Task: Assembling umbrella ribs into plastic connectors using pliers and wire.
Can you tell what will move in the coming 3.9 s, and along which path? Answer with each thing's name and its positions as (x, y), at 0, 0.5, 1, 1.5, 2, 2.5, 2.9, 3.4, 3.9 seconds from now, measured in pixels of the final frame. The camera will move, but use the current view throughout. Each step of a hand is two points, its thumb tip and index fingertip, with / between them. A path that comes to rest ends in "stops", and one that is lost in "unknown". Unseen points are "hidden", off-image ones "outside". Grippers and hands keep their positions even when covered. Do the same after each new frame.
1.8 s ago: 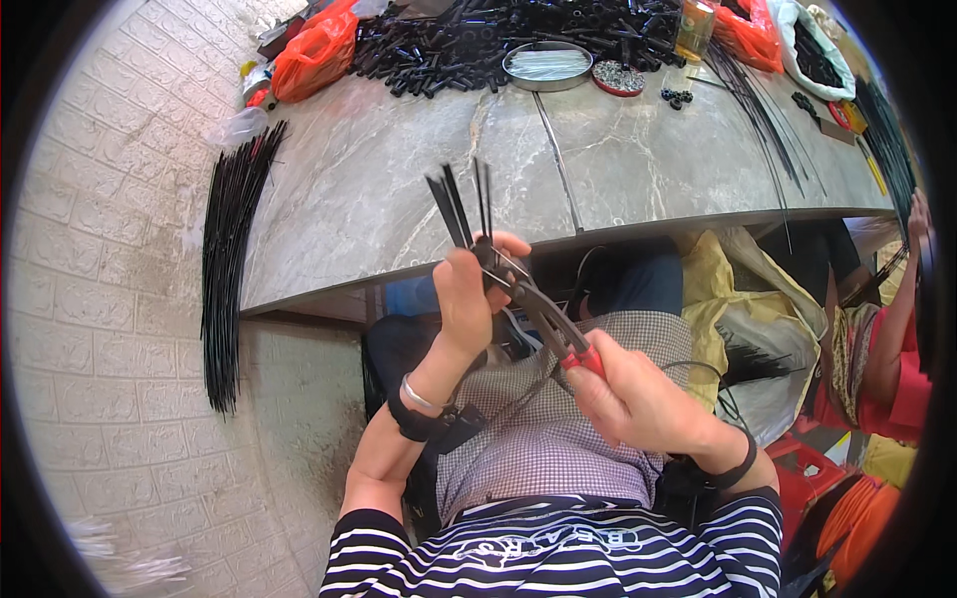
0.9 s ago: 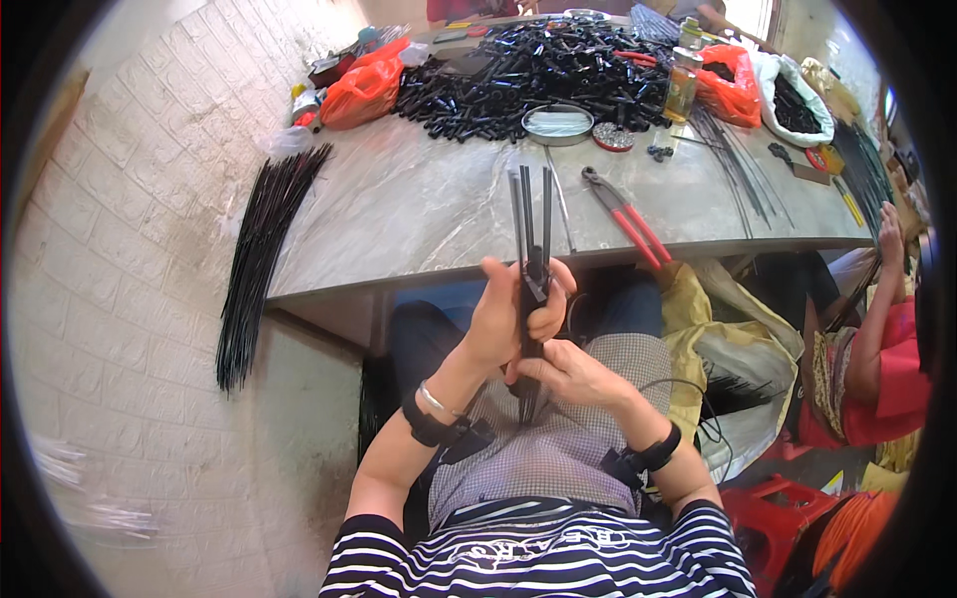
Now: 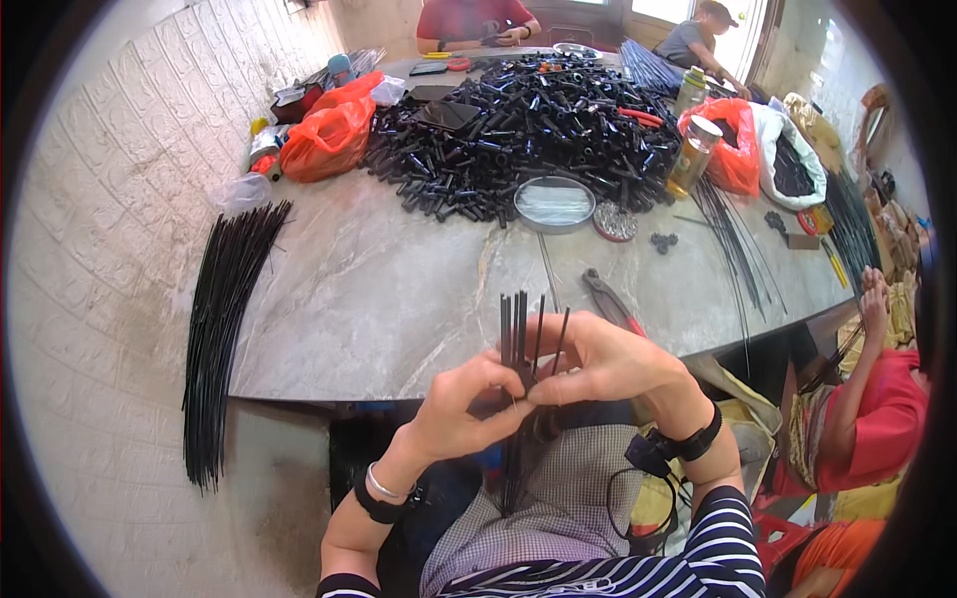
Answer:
bundle of black umbrella ribs: (517, 396) (513, 383) (475, 383) (507, 389) (502, 422) stops
black plastic tubular connector: hidden hidden hidden (632, 192) (618, 320) (558, 385) (506, 378) (498, 386) (504, 390)
left hand: (523, 403)/(517, 386) (503, 389)/(495, 373) (461, 380)/(452, 365) (499, 388)/(488, 373) (497, 416)/(488, 406) (497, 416)/(490, 407) (503, 410)/(472, 341) (505, 405)/(485, 365) (504, 410)/(490, 380)
right hand: (534, 390)/(500, 352) (541, 369)/(498, 303) (615, 182)/(621, 177) (661, 187)/(650, 182) (666, 303)/(644, 289) (607, 366)/(593, 350) (553, 357)/(538, 339) (543, 350)/(521, 350) (540, 360)/(529, 360)

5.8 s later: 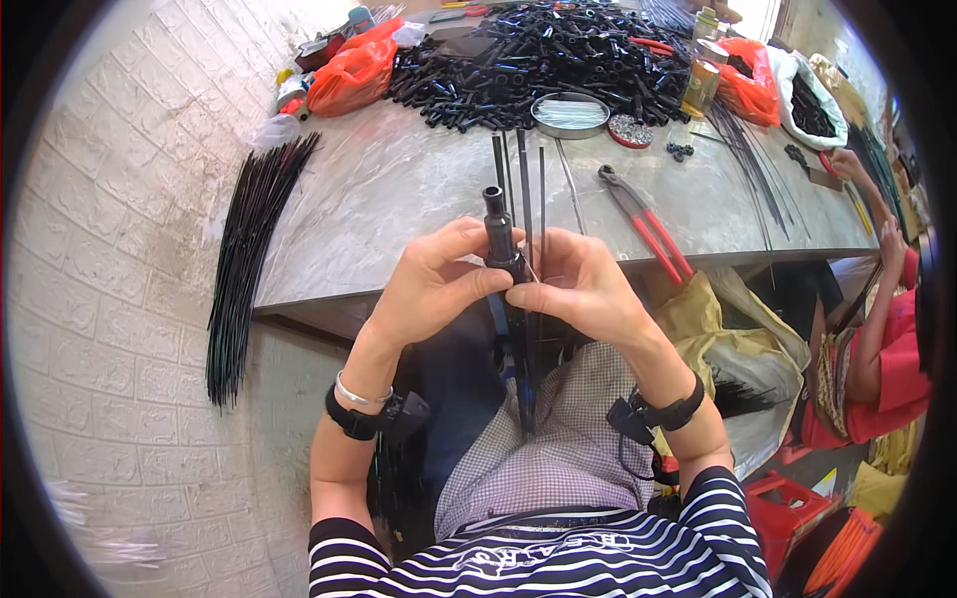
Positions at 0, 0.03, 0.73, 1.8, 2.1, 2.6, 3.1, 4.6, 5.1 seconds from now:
bundle of black umbrella ribs: (523, 299) (522, 298) (528, 299) (517, 301) (509, 303) (513, 304) (515, 307) (532, 313) (572, 305)
black plastic tubular connector: (501, 235) (499, 234) (494, 232) (480, 228) (466, 235) (459, 247) (468, 245) (493, 253) (536, 229)
left hand: (508, 277)/(512, 229) (506, 279)/(512, 231) (497, 269)/(510, 236) (490, 268)/(492, 226) (487, 281)/(476, 228) (471, 291)/(474, 246) (482, 294)/(486, 254) (511, 311)/(512, 250) (541, 274)/(529, 226)
right hand: (513, 293)/(532, 280) (514, 292)/(530, 281) (524, 289)/(522, 272) (502, 284)/(512, 272) (489, 286)/(511, 272) (495, 284)/(498, 279) (498, 285)/(514, 270) (528, 324)/(493, 291) (544, 299)/(552, 290)

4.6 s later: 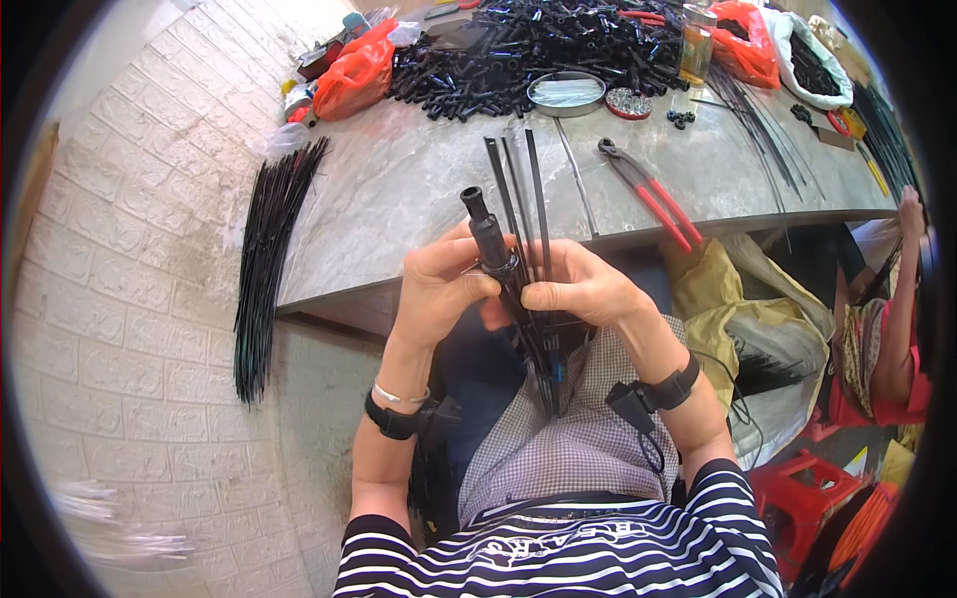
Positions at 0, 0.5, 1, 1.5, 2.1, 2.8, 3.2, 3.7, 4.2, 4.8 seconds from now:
bundle of black umbrella ribs: (529, 287) (572, 278) (570, 286) (553, 292) (548, 297) (541, 299) (468, 321) (470, 331) (470, 323) (463, 322)
black plastic tubular connector: (486, 232) (528, 205) (521, 211) (497, 218) (481, 228) (468, 233) (446, 230) (456, 241) (449, 235) (441, 237)
left hand: (506, 286)/(506, 228) (536, 248)/(522, 203) (530, 256)/(519, 214) (509, 264)/(497, 223) (492, 274)/(493, 231) (472, 272)/(490, 236) (448, 263)/(452, 244) (460, 279)/(463, 245) (455, 273)/(473, 243) (480, 276)/(475, 253)
right hand: (525, 298)/(492, 269) (543, 274)/(551, 265) (548, 268)/(553, 256) (529, 280)/(531, 266) (506, 284)/(519, 275) (491, 281)/(512, 277) (461, 356)/(471, 290) (476, 295)/(498, 281) (476, 280)/(496, 263) (465, 286)/(488, 275)

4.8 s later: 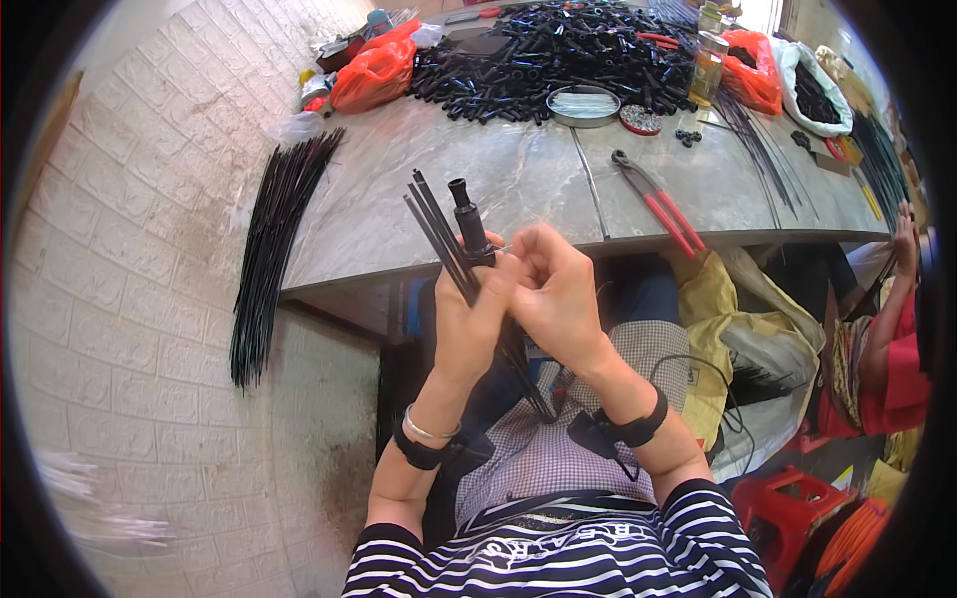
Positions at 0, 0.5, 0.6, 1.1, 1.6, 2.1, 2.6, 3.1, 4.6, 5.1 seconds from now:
left hand: (506, 262)/(499, 242) (480, 253)/(505, 238) (481, 254)/(503, 238) (495, 263)/(508, 244) (492, 265)/(504, 242) (477, 255)/(491, 235) (479, 255)/(494, 232) (468, 258)/(491, 235) (476, 248)/(496, 231) (466, 255)/(500, 239)
right hand: (488, 272)/(511, 263) (511, 279)/(518, 269) (511, 280)/(516, 267) (512, 283)/(523, 275) (508, 286)/(518, 274) (504, 281)/(508, 272) stops

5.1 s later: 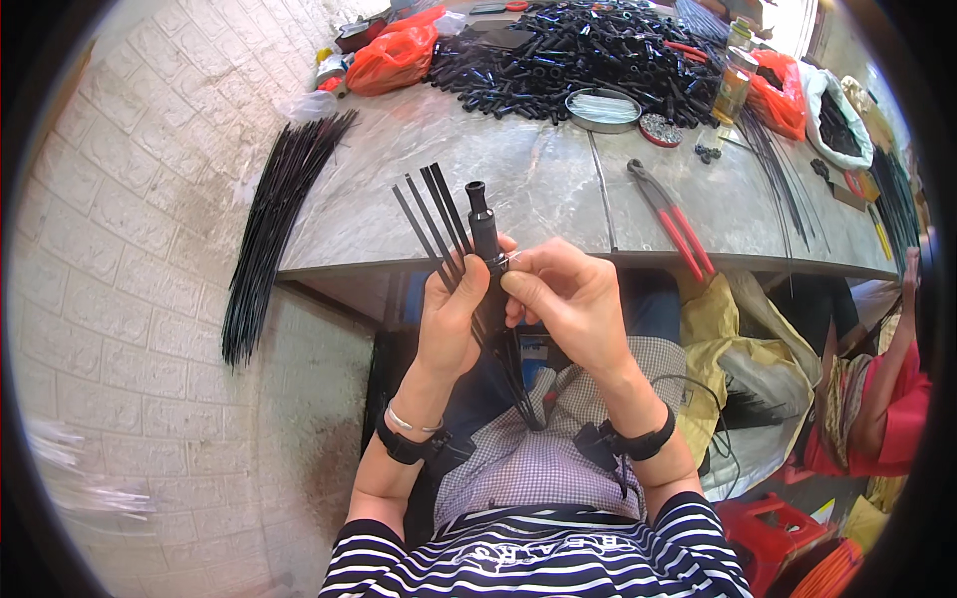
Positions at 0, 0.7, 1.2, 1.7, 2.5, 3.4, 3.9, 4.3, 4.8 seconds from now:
bundle of black umbrella ribs: (481, 303) (482, 306) (498, 302) (394, 339) (372, 217) (395, 363) (392, 394) (377, 324) (480, 262)
black plastic tubular connector: (483, 226) (484, 229) (500, 223) (309, 83) (279, 91) (276, 324) (260, 373) (266, 288) (478, 232)
left hand: (468, 257)/(505, 243) (464, 260)/(511, 244) (482, 241)/(520, 215) (124, 223)/(568, 141) (239, 69)/(323, 74) (257, 306)/(292, 308) (238, 361)/(269, 362) (248, 292)/(298, 275) (459, 253)/(502, 212)
right hand: (510, 283)/(509, 274) (511, 285)/(513, 278) (534, 280)/(539, 254) (631, 350)/(650, 266) (625, 284)/(610, 275) (547, 428)/(542, 412) (552, 407)/(552, 388) (577, 399)/(574, 391) (510, 267)/(511, 227)

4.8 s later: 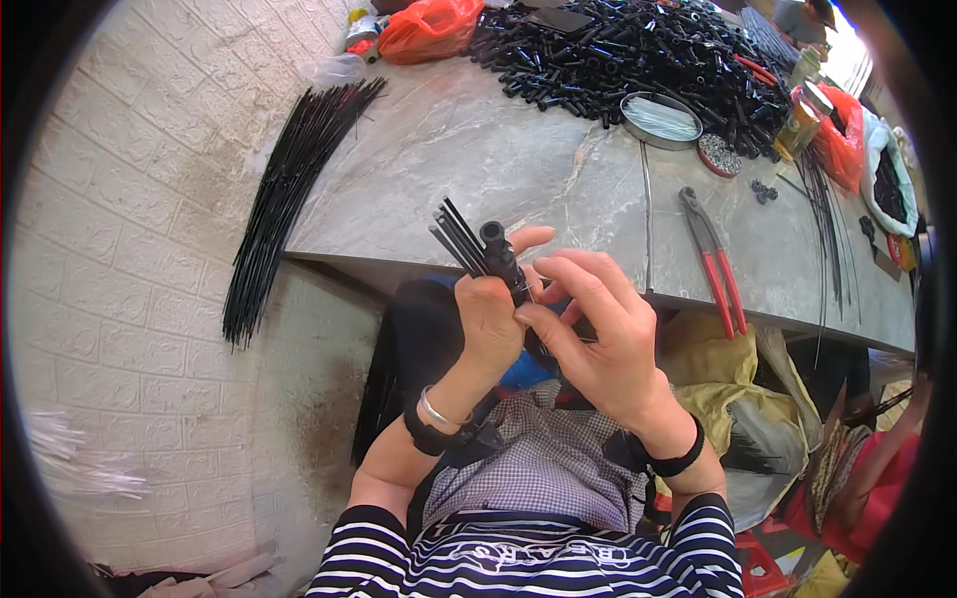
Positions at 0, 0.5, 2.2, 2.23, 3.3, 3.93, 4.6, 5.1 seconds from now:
bundle of black umbrella ribs: (501, 296) (489, 299) (512, 292) (512, 292) (526, 320) (539, 316) (520, 308) (523, 312)
red-handled pliers: (713, 260) (713, 260) (620, 315) (620, 315) (597, 388) (631, 365) (607, 373) (602, 399)
black plastic tubular connector: (502, 260) (497, 272) (532, 243) (533, 243) (543, 292) (566, 288) (540, 275) (542, 283)
left hand: (477, 294)/(533, 231) (485, 306)/(529, 255) (516, 254)/(553, 275) (518, 255)/(553, 276) (521, 313)/(564, 309) (554, 299)/(576, 301) (527, 292)/(561, 301) (516, 309)/(567, 305)
right hand: (533, 309)/(542, 268) (536, 309)/(538, 277) (642, 337)/(632, 290) (640, 340)/(631, 294) (605, 442)/(591, 416) (634, 399)/(647, 363) (615, 412)/(617, 371) (600, 456)/(598, 411)

